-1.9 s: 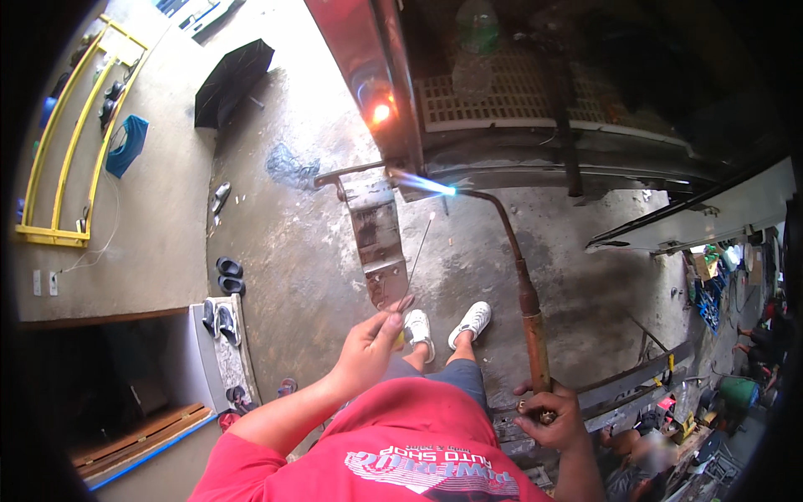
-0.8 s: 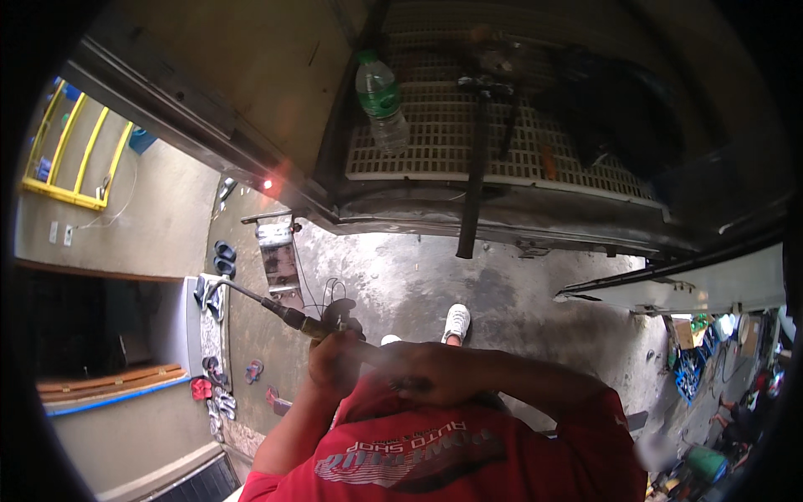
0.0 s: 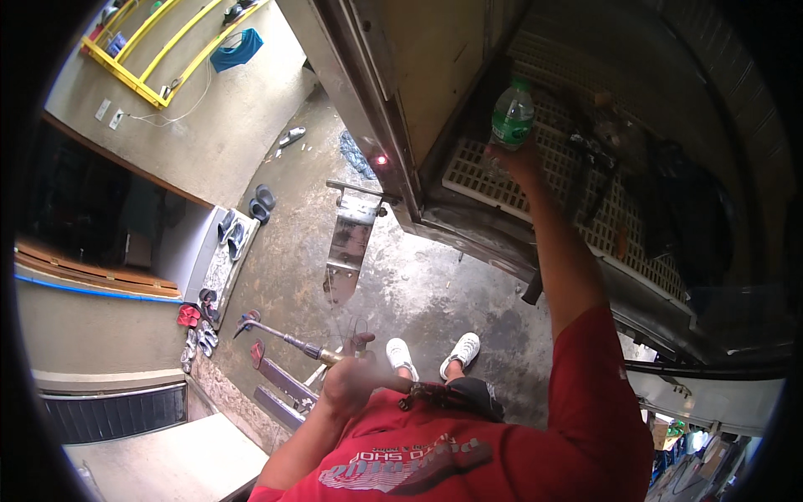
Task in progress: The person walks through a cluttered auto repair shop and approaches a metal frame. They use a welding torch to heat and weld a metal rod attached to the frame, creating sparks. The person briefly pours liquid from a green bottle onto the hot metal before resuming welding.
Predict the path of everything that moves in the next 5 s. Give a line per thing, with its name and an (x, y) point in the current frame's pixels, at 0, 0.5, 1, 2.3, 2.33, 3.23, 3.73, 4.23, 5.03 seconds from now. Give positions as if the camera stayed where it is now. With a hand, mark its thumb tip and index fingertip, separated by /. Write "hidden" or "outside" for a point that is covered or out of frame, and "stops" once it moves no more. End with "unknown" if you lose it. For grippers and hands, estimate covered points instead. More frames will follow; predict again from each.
gas welding torch: (316, 353) (316, 344) (324, 347) (349, 347) (351, 348) (367, 354) (368, 350) (360, 355) (360, 361)
plastic bottle with green label: (511, 123) (491, 137) (482, 129) (512, 209) (514, 206) (513, 208) (517, 200) (519, 218) (515, 225)
thin bent filler rod: (353, 329) (345, 321) (349, 317) (419, 279) (423, 278) (449, 291) (449, 288) (448, 296) (446, 301)
left hand: (360, 362)/(368, 338) (359, 354)/(369, 330) (365, 355)/(375, 331) (420, 378)/(428, 335) (422, 380)/(431, 336) (441, 390)/(447, 348) (440, 385)/(447, 343) (434, 388)/(436, 343) (435, 388)/(438, 343)
right hand: (483, 151)/(510, 120) (536, 157)/(516, 112) (526, 122)/(493, 96) (531, 209)/(518, 173) (532, 210)/(521, 172) (517, 213)/(515, 175) (526, 201)/(522, 162) (537, 214)/(522, 178) (530, 227)/(517, 188)

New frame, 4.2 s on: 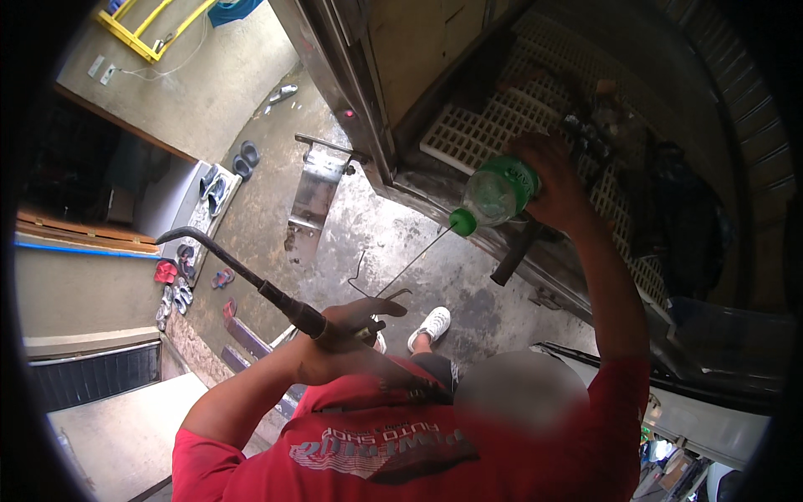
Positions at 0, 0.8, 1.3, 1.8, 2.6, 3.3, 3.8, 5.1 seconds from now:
gas welding torch: (307, 319) (306, 325) (297, 331) (278, 339) (273, 345) (271, 346) (268, 347) (262, 347)
plastic bottle with green label: (499, 191) (495, 199) (492, 193) (470, 112) (450, 80) (442, 86) (439, 86) (442, 79)
thin bent filler rod: (409, 265) (406, 271) (381, 272) (339, 260) (332, 264) (328, 264) (322, 265) (318, 264)
left hand: (381, 365)/(391, 315) (381, 365)/(393, 315) (376, 367)/(384, 321) (347, 365)/(357, 323) (341, 368)/(349, 326) (340, 367)/(348, 328) (337, 366)/(343, 329) (328, 368)/(337, 330)
right hand: (522, 191)/(509, 149) (512, 205)/(503, 159) (509, 202)/(499, 159) (517, 133)/(501, 85) (498, 81)/(470, 48) (487, 85)/(459, 55) (485, 91)/(461, 56) (487, 79)/(460, 47)

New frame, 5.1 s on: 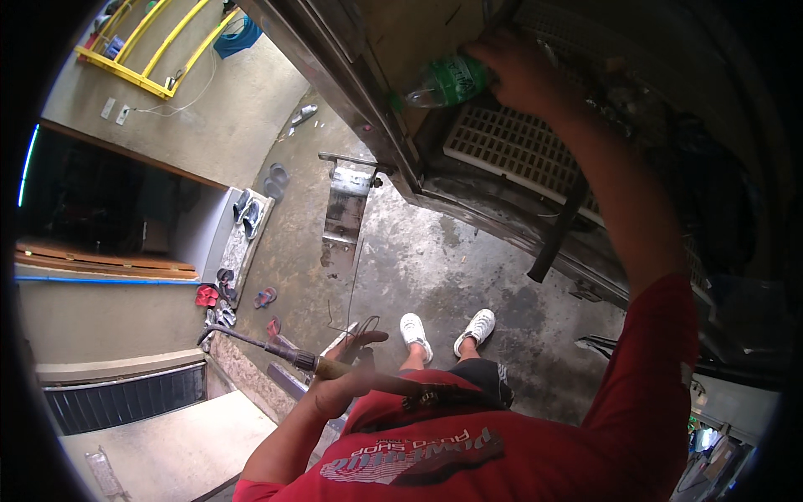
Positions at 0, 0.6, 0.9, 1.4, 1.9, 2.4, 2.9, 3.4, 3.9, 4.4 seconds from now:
gas welding torch: (304, 360) (307, 355) (307, 354) (309, 352) (311, 351) (315, 344) (316, 347) (333, 339) (376, 300) (556, 275)
plastic bottle with green label: (452, 82) (451, 85) (451, 86) (452, 85) (453, 88) (461, 90) (518, 80) (535, 89) (542, 100) (542, 100)
thin bent filler rod: (355, 276) (360, 273) (360, 273) (361, 271) (364, 271) (370, 267) (368, 275) (394, 269) (436, 244) (515, 226)
yellow lighter: hidden hidden hidden hidden hidden hidden hidden (393, 345) (427, 310) hidden
left hand: (370, 377)/(378, 339) (376, 373)/(383, 335) (377, 372)/(384, 334) (374, 371)/(382, 334) (378, 369)/(386, 332) (388, 363)/(390, 328) (381, 365)/(388, 329) (402, 362)/(411, 323) (437, 328)/(446, 299) (521, 273)/(519, 260)
right hand: (497, 75)/(465, 47) (495, 83)/(465, 53) (494, 81)/(465, 54) (494, 79)/(464, 54) (493, 79)/(462, 55) (494, 85)/(468, 57) (498, 111)/(523, 83) (514, 123)/(540, 102) (475, 396)/(469, 348) (541, 418)/(536, 374)

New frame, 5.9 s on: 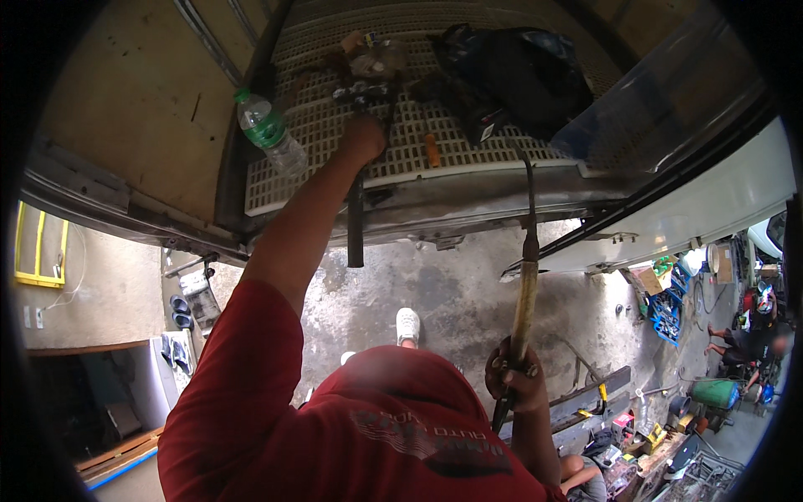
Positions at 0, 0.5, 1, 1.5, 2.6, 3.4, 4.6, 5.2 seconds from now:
gas welding torch: (529, 254) (506, 246) (465, 246) (481, 247) (503, 281) (258, 317) (254, 303) (257, 300)
thin bent filler rod: hidden (397, 121) (408, 139) hidden hidden (198, 330) (186, 279) (187, 276)
yellow lighter: hidden (387, 144) (391, 170) (406, 162) (372, 195) (197, 352) (192, 326) (194, 325)
left hand: (371, 140)/(371, 140) (397, 143)/(396, 137) (388, 148)/(402, 159) (390, 139)/(406, 147) (401, 213)/(384, 199) (210, 359)/(191, 316) (201, 321)/(186, 284) (202, 323)/(190, 284)
right hand: (506, 376)/(505, 353) (486, 369)/(488, 341) (461, 370)/(462, 344) (472, 373)/(471, 347) (471, 414)/(478, 408) (272, 421)/(279, 417) (266, 397)/(266, 393) (268, 393)/(270, 392)

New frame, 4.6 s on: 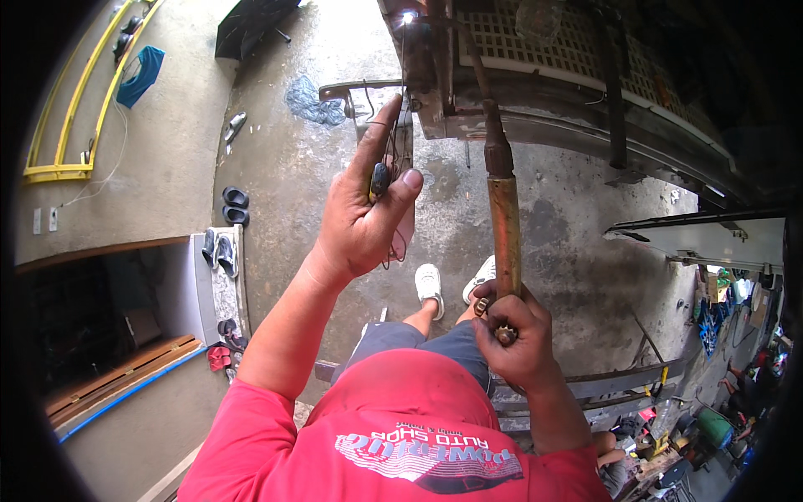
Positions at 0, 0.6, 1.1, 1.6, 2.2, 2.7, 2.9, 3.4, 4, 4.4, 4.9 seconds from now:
left hand: (410, 174)/(386, 104) (417, 178)/(397, 106) (413, 179)/(392, 111) (420, 179)/(397, 111) (419, 174)/(396, 105) (421, 173)/(397, 106) (419, 173)/(397, 106) (424, 173)/(404, 103) (419, 173)/(397, 102) stops

